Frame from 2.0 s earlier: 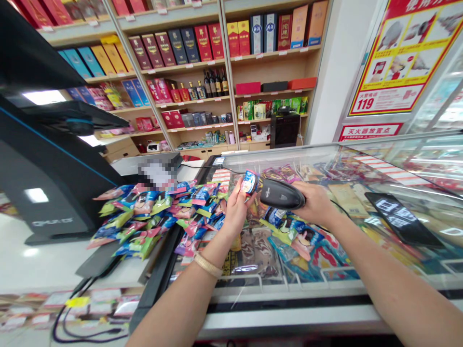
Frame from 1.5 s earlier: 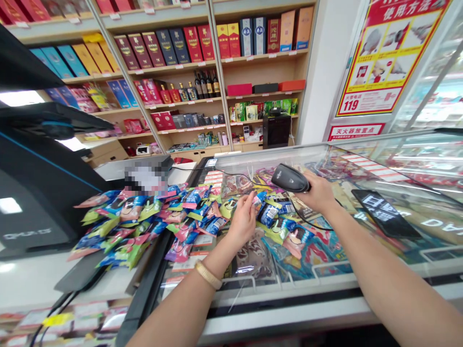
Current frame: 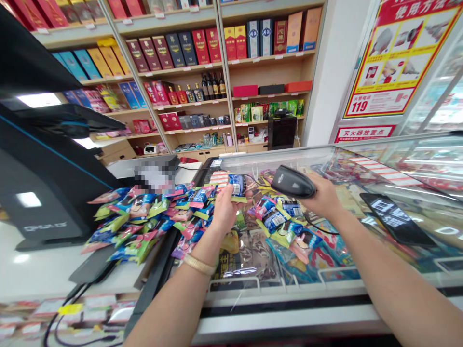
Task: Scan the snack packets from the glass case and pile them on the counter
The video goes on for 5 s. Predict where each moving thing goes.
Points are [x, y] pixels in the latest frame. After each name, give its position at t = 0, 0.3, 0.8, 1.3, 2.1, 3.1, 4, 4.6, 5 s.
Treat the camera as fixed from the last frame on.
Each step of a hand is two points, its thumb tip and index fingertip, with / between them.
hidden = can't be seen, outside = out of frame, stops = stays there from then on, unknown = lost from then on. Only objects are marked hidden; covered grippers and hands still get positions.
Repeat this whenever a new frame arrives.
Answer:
black handheld barcode scanner: [294, 183] [283, 195] [281, 197] [293, 184] [294, 184] [290, 187] [280, 197] [291, 185] [301, 180]
green and blue snack packet: [237, 187] [236, 188] [237, 188] [252, 203] [247, 219] [247, 219] [247, 219] hidden hidden
pink and blue snack packet: hidden hidden hidden hidden hidden [234, 193] [241, 194] [266, 210] [280, 206]
left hand: [232, 183]/[241, 185] [229, 182]/[239, 186] [231, 183]/[241, 188] [257, 205]/[254, 192] [207, 198]/[204, 189] [238, 192]/[237, 178] [245, 198]/[243, 180] [269, 221]/[266, 201] [282, 229]/[280, 202]
right hand: [294, 193]/[293, 187] [286, 203]/[283, 197] [285, 204]/[282, 200] [294, 193]/[292, 187] [294, 193]/[295, 188] [288, 196]/[291, 192] [283, 204]/[283, 200] [293, 194]/[291, 187] [302, 189]/[303, 182]

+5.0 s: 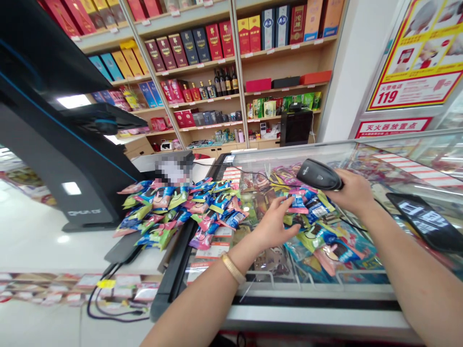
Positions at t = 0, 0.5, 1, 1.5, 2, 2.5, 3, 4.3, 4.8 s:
black handheld barcode scanner: [319, 176] [317, 178] [317, 178] [319, 175] [301, 191] [301, 191] [308, 182] [316, 176] [315, 177]
green and blue snack packet: hidden hidden [233, 182] [244, 183] [257, 189] [260, 190] [262, 194] [272, 213] [272, 213]
left hand: [297, 226]/[295, 198] [233, 195]/[225, 189] [232, 187]/[229, 176] [239, 174]/[241, 177] [253, 178]/[257, 181] [256, 180]/[259, 181] [261, 185]/[261, 187] [236, 199]/[236, 188] [231, 191]/[228, 187]
right hand: [319, 186]/[320, 179] [319, 187]/[319, 180] [318, 188]/[318, 180] [315, 186]/[321, 184] [307, 198]/[302, 192] [304, 199]/[301, 193] [308, 191]/[307, 185] [316, 186]/[317, 181] [315, 187]/[316, 180]

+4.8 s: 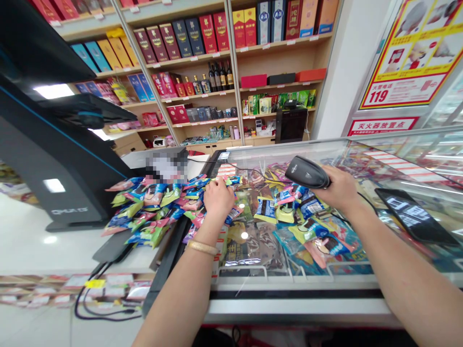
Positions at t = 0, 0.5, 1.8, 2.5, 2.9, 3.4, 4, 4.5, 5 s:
black handheld barcode scanner: [307, 173] [311, 170] [296, 186] [309, 173] [310, 172] [311, 172] [309, 174] [300, 186] [297, 185]
pink and blue snack packet: hidden [214, 174] [251, 182] [272, 196] [284, 199] [281, 198] [281, 198] hidden hidden
pink and blue snack packet: hidden hidden hidden hidden hidden [230, 187] [230, 181] [245, 183] [251, 184]
left hand: [225, 188]/[222, 184] [219, 177]/[217, 168] [251, 188]/[251, 178] [270, 207]/[274, 192] [280, 213]/[286, 187] [233, 194]/[230, 186] [238, 184]/[235, 179] [237, 175]/[251, 176] [242, 175]/[256, 176]
right hand: [308, 183]/[309, 177] [310, 180]/[314, 176] [301, 193]/[298, 187] [307, 183]/[313, 181] [309, 182]/[316, 181] [309, 182]/[316, 180] [309, 184]/[318, 183] [298, 195]/[299, 189] [296, 196]/[297, 190]

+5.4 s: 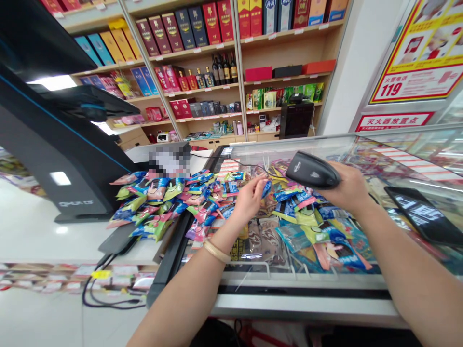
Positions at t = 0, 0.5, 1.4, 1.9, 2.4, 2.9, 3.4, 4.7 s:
black handheld barcode scanner: [313, 172] [315, 169] [315, 168] [314, 169] [305, 180] [299, 186] [301, 185] [313, 171]
pink and blue snack packet: [266, 188] [269, 195] [266, 204] [266, 204] [266, 204] [266, 204] [266, 204] hidden
pink and blue snack packet: hidden hidden [234, 177] [238, 176] [253, 175] [254, 179] [254, 180] [277, 213]
left hand: [263, 180]/[268, 183] [279, 200]/[274, 184] [238, 167]/[232, 166] [241, 173]/[236, 168] [262, 176]/[257, 174] [270, 185]/[257, 181] [264, 186]/[257, 180] [248, 196]/[242, 188]
right hand: [309, 183]/[315, 180] [313, 179]/[319, 179] [313, 179]/[320, 179] [312, 180]/[317, 178] [305, 188]/[307, 184] [302, 194]/[301, 187] [301, 193]/[300, 185] [315, 181]/[314, 175]

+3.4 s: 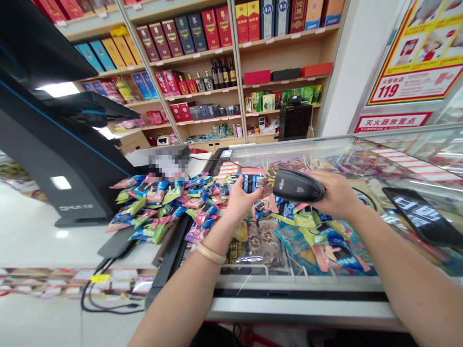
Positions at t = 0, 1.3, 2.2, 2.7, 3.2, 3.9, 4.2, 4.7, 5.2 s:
black handheld barcode scanner: [299, 187] [311, 173] [304, 182] [301, 185] [305, 180] [306, 176] [306, 176] [303, 180] [297, 187]
pink and blue snack packet: [252, 182] [276, 216] stops
pink and blue snack packet: hidden hidden [254, 178] [255, 180] [265, 188] [262, 191] [262, 191] [262, 191] hidden
green and blue snack packet: hidden [239, 179] [239, 179] [239, 179] [239, 179] [240, 177] [243, 182] [243, 178] [249, 180]
left hand: [263, 188]/[256, 183] [247, 198]/[241, 190] [259, 189]/[249, 167] [260, 190]/[251, 167] [261, 194]/[262, 181] [246, 185]/[243, 177] [246, 187]/[243, 178] [237, 179]/[251, 175] [243, 179]/[258, 178]
right hand: [299, 195]/[298, 187] [313, 183]/[312, 177] [306, 189]/[305, 185] [304, 192]/[304, 190] [306, 188]/[306, 184] [308, 184]/[309, 178] [308, 185]/[308, 179] [303, 189]/[304, 185] [299, 196]/[297, 191]

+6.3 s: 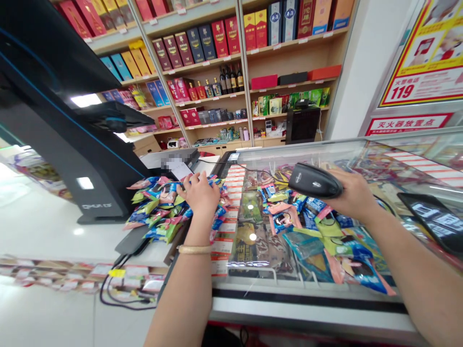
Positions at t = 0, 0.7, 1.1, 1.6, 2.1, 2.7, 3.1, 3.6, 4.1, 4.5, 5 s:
pink and blue snack packet: hidden [235, 174] [255, 179] [255, 178] [275, 185] [266, 191] [266, 191] [266, 191] [266, 191] [266, 191] hidden
green and blue snack packet: hidden hidden hidden hidden hidden hidden hidden hidden [221, 179] [240, 186] [254, 184]
left hand: [214, 183]/[211, 173] [222, 175]/[231, 172] [253, 179]/[250, 177] [257, 180]/[251, 174] [277, 195]/[276, 179] [233, 186]/[228, 172] [219, 193]/[215, 182] [218, 192]/[218, 182] [217, 174]/[218, 171] [238, 175]/[235, 178] [262, 184]/[248, 177]
right hand: [315, 191]/[318, 188] [314, 191]/[315, 189] [312, 194]/[313, 191] [310, 196]/[313, 193] [318, 187]/[321, 183] [320, 187]/[327, 186] [317, 188]/[320, 182] [315, 189]/[320, 186] [315, 189]/[317, 184] [315, 190]/[314, 185] [310, 197]/[308, 191]

